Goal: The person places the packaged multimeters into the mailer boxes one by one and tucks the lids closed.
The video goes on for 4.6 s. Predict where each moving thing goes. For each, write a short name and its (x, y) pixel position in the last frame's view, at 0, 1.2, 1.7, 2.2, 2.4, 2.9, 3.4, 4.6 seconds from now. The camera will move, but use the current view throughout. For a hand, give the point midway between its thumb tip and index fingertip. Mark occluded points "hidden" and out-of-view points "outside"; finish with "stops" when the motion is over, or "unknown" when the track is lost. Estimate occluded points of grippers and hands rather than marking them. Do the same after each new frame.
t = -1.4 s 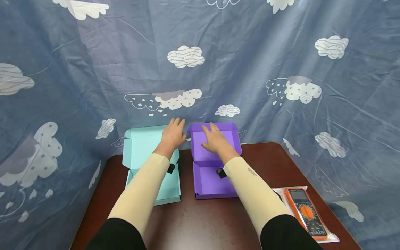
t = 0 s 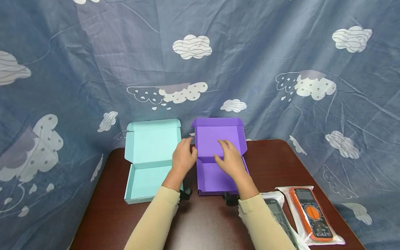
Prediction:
bagged green multimeter: (279, 219) (279, 219) (279, 219) (265, 215) (267, 215) (272, 217) (272, 219) (266, 210)
left hand: (201, 143) (204, 168) stops
right hand: (225, 148) (255, 176) (272, 191) (280, 213) (281, 217) (281, 221) (279, 220) (282, 212)

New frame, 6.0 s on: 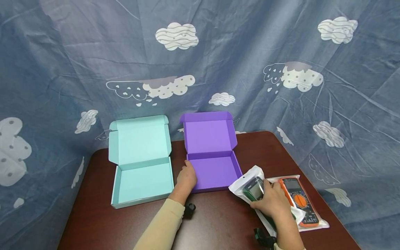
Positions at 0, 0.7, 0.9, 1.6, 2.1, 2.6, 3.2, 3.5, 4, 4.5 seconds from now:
bagged green multimeter: (265, 200) (259, 196) (258, 196) (250, 191) (248, 190) (246, 187) (241, 181) (239, 178) (237, 173) (232, 172)
right hand: (268, 193) (261, 190) (260, 190) (251, 186) (248, 185) (246, 183) (241, 179) (239, 178) (236, 173) (232, 172)

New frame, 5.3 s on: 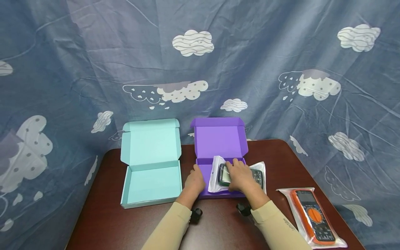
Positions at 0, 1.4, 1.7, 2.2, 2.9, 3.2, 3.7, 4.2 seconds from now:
bagged green multimeter: (238, 176) (229, 177) (227, 177) (225, 177) stops
right hand: (238, 177) (228, 179) (226, 179) stops

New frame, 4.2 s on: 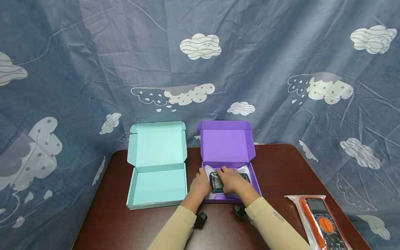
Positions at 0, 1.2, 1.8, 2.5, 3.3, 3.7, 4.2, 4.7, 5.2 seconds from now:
left hand: (213, 180) (213, 180) (213, 180) (213, 179) (213, 180) (213, 180) (211, 166) (210, 153) (215, 154)
right hand: (229, 182) (231, 186) (231, 187) (231, 186) (231, 184) (230, 183) (236, 169) (262, 154) (258, 159)

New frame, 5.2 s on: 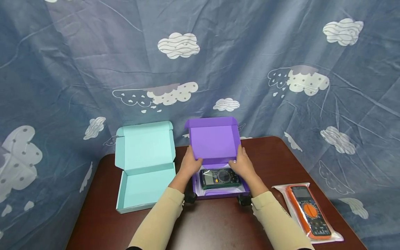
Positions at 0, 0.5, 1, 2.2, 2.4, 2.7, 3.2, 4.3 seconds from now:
purple mailer box: (216, 159) (215, 159) (215, 160) (216, 163) (217, 164) (218, 166) (219, 171) (220, 178)
left hand: (202, 152) (205, 154) (203, 155) (200, 160) (198, 161) (198, 162) (196, 163) (197, 166)
right hand: (245, 153) (241, 154) (243, 155) (244, 159) (246, 161) (248, 162) (253, 162) unknown

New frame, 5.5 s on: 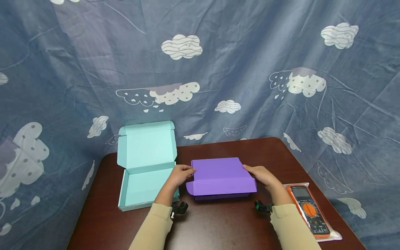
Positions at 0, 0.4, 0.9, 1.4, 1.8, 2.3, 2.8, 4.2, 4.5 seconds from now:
left hand: (203, 171) (203, 173) (203, 173) (202, 173) (202, 173) (202, 174) (201, 175) (203, 190) (203, 191)
right hand: (252, 171) (255, 175) (251, 173) (251, 172) (250, 173) (250, 173) (251, 174) (257, 187) (257, 188)

